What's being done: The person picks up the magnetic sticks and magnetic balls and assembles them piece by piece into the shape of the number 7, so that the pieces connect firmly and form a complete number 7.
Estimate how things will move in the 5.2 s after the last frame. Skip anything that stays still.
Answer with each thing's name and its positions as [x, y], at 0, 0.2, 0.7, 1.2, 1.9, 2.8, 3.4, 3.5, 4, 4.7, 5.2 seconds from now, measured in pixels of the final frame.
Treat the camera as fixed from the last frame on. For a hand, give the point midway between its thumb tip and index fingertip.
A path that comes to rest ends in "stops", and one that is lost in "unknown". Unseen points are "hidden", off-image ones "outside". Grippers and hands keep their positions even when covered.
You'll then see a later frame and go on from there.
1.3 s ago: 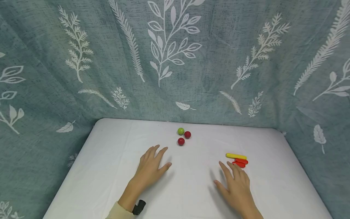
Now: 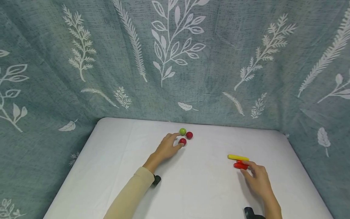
red magnetic ball: [183, 142] [183, 142] [182, 142] [182, 142] [175, 142] [150, 149] stops
short red magnetic stick: [241, 166] [241, 166] [240, 167] [240, 168] [236, 167] [198, 155] [176, 151] [173, 151] [162, 151] [158, 151] [158, 152]
left hand: [186, 138] [186, 139] [187, 140] [186, 140] [180, 140] [156, 147] [155, 150] stops
right hand: [244, 164] [244, 164] [244, 166] [243, 167] [239, 165] [202, 154] [180, 151] [178, 151] [167, 150] [164, 150] [168, 148]

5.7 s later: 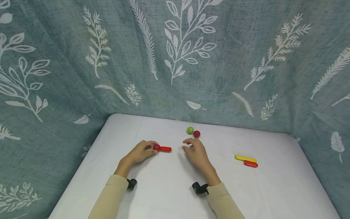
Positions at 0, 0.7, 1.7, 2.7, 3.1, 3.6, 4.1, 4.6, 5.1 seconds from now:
red magnetic ball: [197, 134] [197, 134] [197, 134] [187, 139] [179, 147] [176, 150] stops
right hand: [187, 143] [202, 133] [200, 132] [190, 137] [182, 146] [179, 149] [178, 149] [187, 146] [209, 152]

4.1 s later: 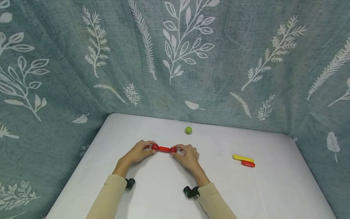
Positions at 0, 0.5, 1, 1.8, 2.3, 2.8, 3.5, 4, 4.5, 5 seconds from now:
short red magnetic stick: [248, 164] [248, 164] [248, 164] [248, 164] [248, 164] [247, 163] [247, 165] [242, 164] [214, 163] [186, 168]
right hand: [176, 149] [185, 146] [207, 151] [241, 160] [250, 160] [252, 162] [252, 165] [246, 163] [219, 162] [191, 167]

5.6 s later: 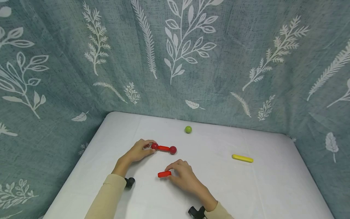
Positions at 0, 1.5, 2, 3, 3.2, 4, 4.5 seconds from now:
short red magnetic stick: [165, 174] [151, 181] stops
right hand: [171, 172] [159, 178] [164, 173] [201, 164] [206, 163] [228, 158] [240, 156]

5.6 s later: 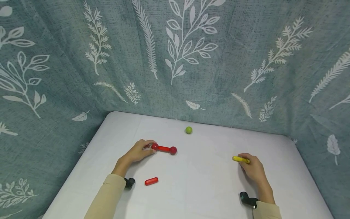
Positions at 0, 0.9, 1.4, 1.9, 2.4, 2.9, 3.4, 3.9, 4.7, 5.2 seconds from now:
long yellow magnetic stick: [243, 160] [241, 156] [237, 155] [227, 160] [217, 160] [206, 160] [195, 160] [184, 160] [172, 162] [168, 163]
right hand: [241, 157] [242, 153] [238, 152] [229, 153] [220, 153] [209, 154] [199, 154] [188, 155] [178, 157] [174, 158]

